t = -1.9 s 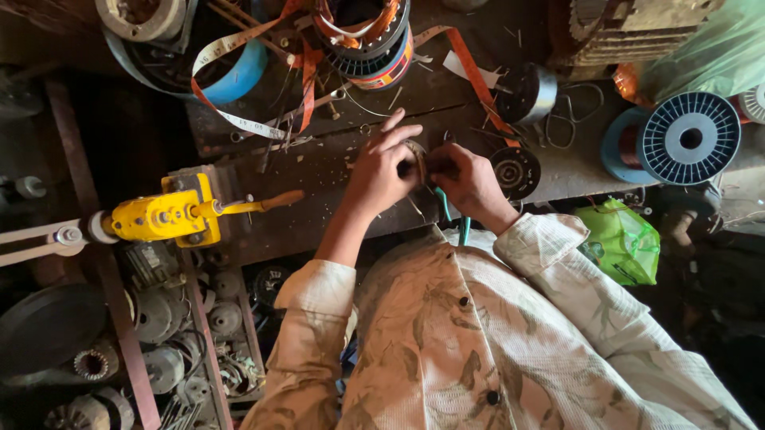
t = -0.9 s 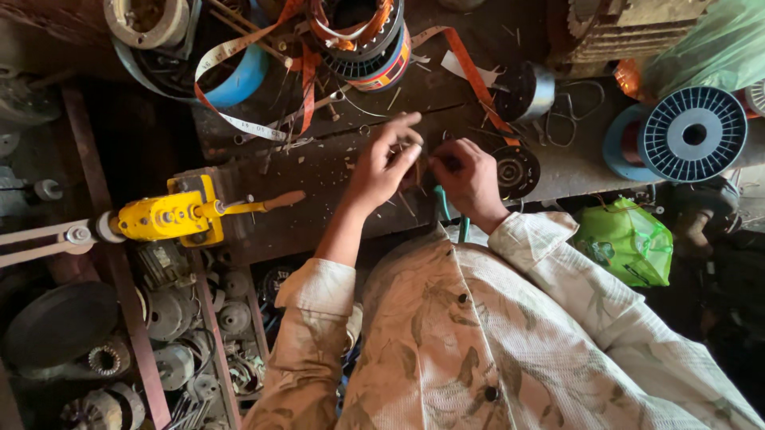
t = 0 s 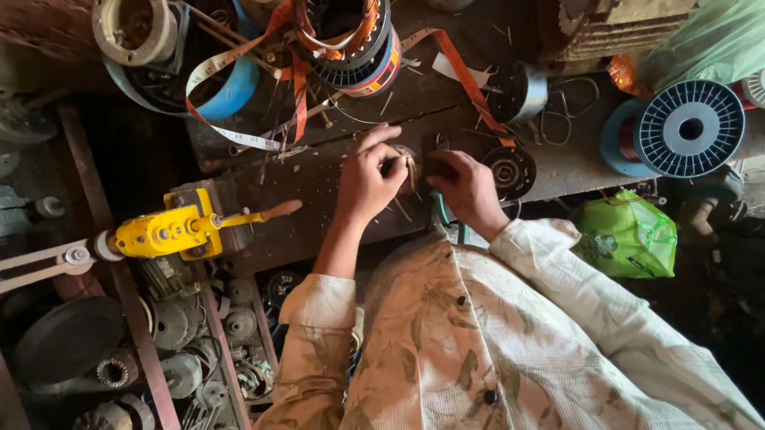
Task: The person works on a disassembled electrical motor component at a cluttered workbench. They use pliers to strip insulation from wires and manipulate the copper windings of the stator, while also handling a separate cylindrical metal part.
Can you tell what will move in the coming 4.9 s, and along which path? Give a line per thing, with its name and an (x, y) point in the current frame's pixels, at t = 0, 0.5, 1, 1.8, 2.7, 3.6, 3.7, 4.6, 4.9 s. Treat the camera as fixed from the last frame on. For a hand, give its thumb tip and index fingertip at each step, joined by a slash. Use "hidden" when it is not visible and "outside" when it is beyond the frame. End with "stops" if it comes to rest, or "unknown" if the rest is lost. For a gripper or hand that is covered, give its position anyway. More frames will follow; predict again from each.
green-handled pliers: (446, 195) (446, 186) (485, 176) (479, 144) (479, 149) (451, 153) stops
left hand: (402, 159)/(396, 160) (413, 147)/(412, 146) (396, 132)/(398, 135) (396, 139)/(398, 142) (372, 136)/(376, 134) (421, 192)/(367, 149) (421, 189)/(373, 149) (424, 177)/(431, 161) (420, 172)/(432, 166)
right hand: (429, 180)/(433, 154) (443, 198)/(455, 179) (465, 174)/(470, 185) (471, 171)/(463, 150) (472, 161)/(469, 149) (400, 177)/(423, 177) (408, 176)/(423, 175) (454, 179)/(450, 190) (454, 181)/(450, 188)

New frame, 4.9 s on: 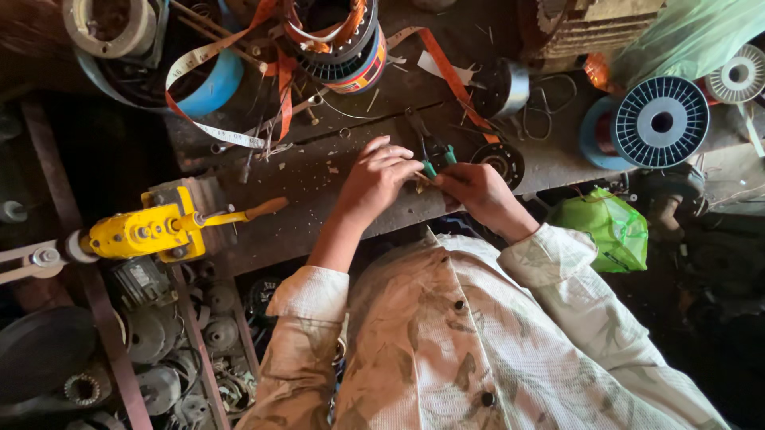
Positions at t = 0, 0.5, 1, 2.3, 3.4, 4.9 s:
green-handled pliers: (433, 153) (433, 153) (433, 153) hidden (455, 197) (439, 178)
left hand: (406, 171)/(417, 164) (424, 186)/(432, 153) (433, 174)/(435, 172) (423, 166)/(412, 157) (420, 162)/(413, 140) (467, 206)/(467, 192)
right hand: (440, 179)/(436, 186) (460, 188)/(453, 183) (459, 182)/(448, 183) (428, 177)/(434, 159) (443, 217)/(437, 209) (438, 218)/(444, 190)

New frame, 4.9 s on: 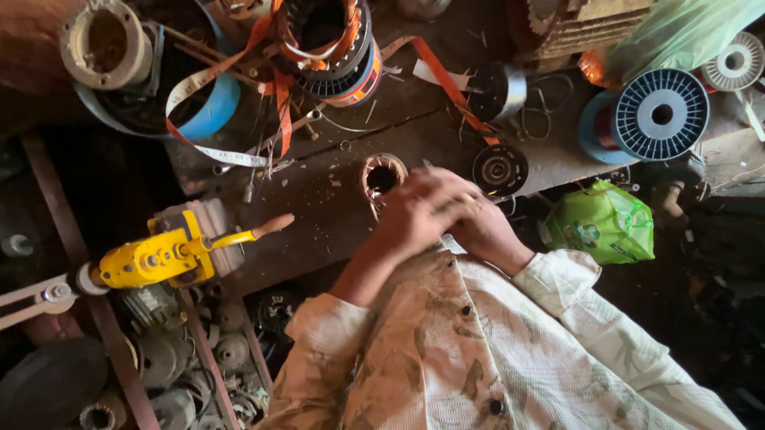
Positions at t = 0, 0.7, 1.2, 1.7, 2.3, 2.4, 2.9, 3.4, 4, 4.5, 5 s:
left hand: (470, 211)/(470, 197) (403, 196)/(415, 155) (410, 182)/(414, 160) (413, 179)/(414, 157) (413, 186)/(411, 180) (414, 189)/(410, 182) (411, 188)/(405, 177) (402, 179)/(400, 170) (407, 179)/(404, 172) (415, 188)/(411, 178) (407, 183)/(407, 176)
right hand: (442, 223)/(446, 194) (431, 199)/(424, 176) (432, 191)/(435, 182) (430, 188)/(431, 178) (421, 189)/(421, 178) (422, 190)/(422, 178) (424, 189)/(424, 178) (412, 185)/(414, 173) (422, 181)/(423, 170) (425, 187)/(426, 175) (430, 182)/(428, 163)

